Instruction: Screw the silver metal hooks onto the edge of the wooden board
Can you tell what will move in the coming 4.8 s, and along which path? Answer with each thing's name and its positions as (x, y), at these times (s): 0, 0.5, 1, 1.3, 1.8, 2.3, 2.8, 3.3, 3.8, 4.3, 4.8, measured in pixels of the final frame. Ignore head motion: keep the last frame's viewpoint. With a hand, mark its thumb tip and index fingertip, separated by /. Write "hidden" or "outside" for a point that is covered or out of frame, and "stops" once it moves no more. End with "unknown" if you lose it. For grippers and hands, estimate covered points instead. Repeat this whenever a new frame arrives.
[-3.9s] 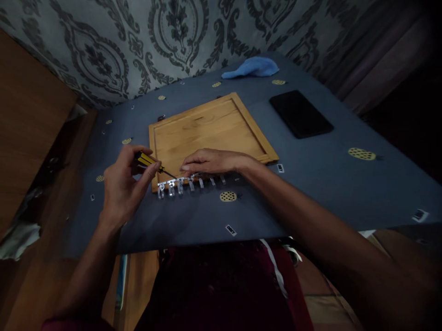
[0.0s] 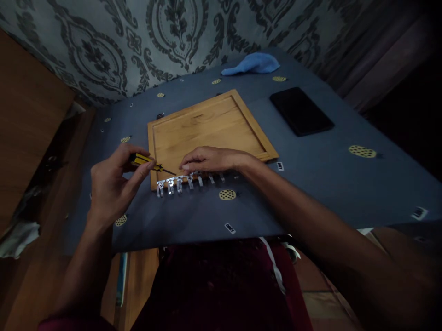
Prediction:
yellow and black screwdriver: (152, 165) (157, 166) (159, 166) (161, 166) (159, 164) (160, 163) (152, 163) (157, 166) (160, 168) stops
left hand: (154, 162)/(150, 155) (160, 166)/(157, 158) (161, 167)/(160, 160) (166, 167)/(164, 160) (160, 162)/(159, 155) (161, 163)/(164, 159) (153, 162)/(154, 156) (157, 167)/(160, 159) (158, 169)/(162, 162) (164, 169)/(166, 161) (161, 167)/(162, 160)

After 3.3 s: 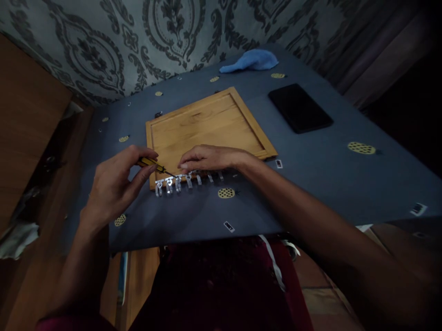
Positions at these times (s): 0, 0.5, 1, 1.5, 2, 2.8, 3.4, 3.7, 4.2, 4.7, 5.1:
yellow and black screwdriver: (155, 165) (157, 167) (160, 167) (159, 166) (146, 165) (133, 177) (131, 177) (138, 174) (142, 175) (143, 173) (145, 169)
left hand: (155, 166)/(158, 158) (155, 168)/(160, 161) (162, 168)/(164, 160) (158, 166)/(160, 159) (146, 164)/(146, 158) (132, 177)/(136, 170) (131, 177)/(135, 170) (139, 175)/(144, 169) (138, 175)/(147, 168) (139, 174)/(148, 166) (140, 171)/(151, 162)
right hand: (181, 168)/(183, 175) (181, 168)/(183, 175) (181, 168)/(184, 175) (181, 168)/(184, 175) (181, 168)/(182, 176) (173, 167)/(184, 174) (158, 173)/(171, 181) (159, 171)/(171, 179) stops

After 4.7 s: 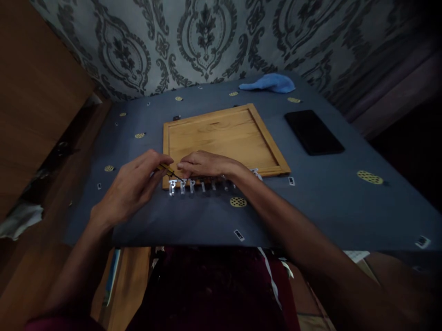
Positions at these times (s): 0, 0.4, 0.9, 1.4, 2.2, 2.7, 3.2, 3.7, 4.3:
left hand: (165, 170)/(173, 164) (167, 167)/(176, 160) (172, 161)/(176, 156) (179, 161)/(170, 159) (176, 167)/(177, 162) (172, 171)/(176, 163) (173, 165)/(172, 155) (172, 165)/(170, 156) (174, 168)/(175, 158)

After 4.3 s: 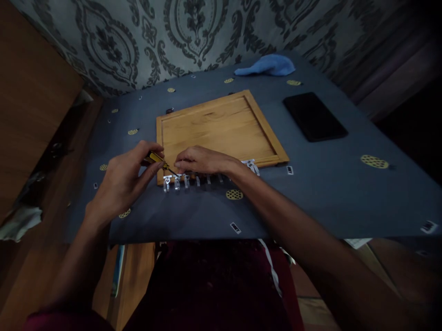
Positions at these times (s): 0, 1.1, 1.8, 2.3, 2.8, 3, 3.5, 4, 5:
yellow and black screwdriver: (160, 161) (160, 159) (151, 159) (158, 160) (160, 161) (162, 162) (163, 161) (162, 160) (148, 156)
left hand: (164, 164)/(164, 153) (164, 161)/(164, 150) (154, 160)/(151, 145) (163, 161)/(160, 149) (162, 163)/(163, 150) (164, 163)/(166, 152) (166, 163)/(170, 153) (165, 162)/(168, 153) (152, 152)/(149, 143)

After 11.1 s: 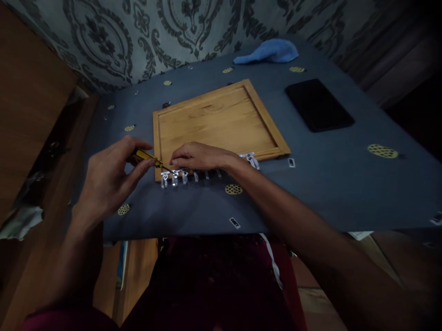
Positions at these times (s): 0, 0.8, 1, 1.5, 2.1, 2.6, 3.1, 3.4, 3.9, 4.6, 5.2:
yellow and black screwdriver: (151, 159) (153, 160) (153, 160) (155, 158) (156, 160) (160, 162) (161, 163) (163, 163) (157, 162) (153, 159) (157, 160)
left hand: (156, 159)/(154, 152) (156, 161)/(157, 154) (156, 161)/(158, 153) (154, 158)/(159, 150) (155, 160)/(160, 159) (162, 162)/(165, 161) (163, 163)/(167, 165) (163, 164)/(168, 167) (158, 162)/(163, 166) (151, 157)/(155, 158) (157, 160)/(160, 163)

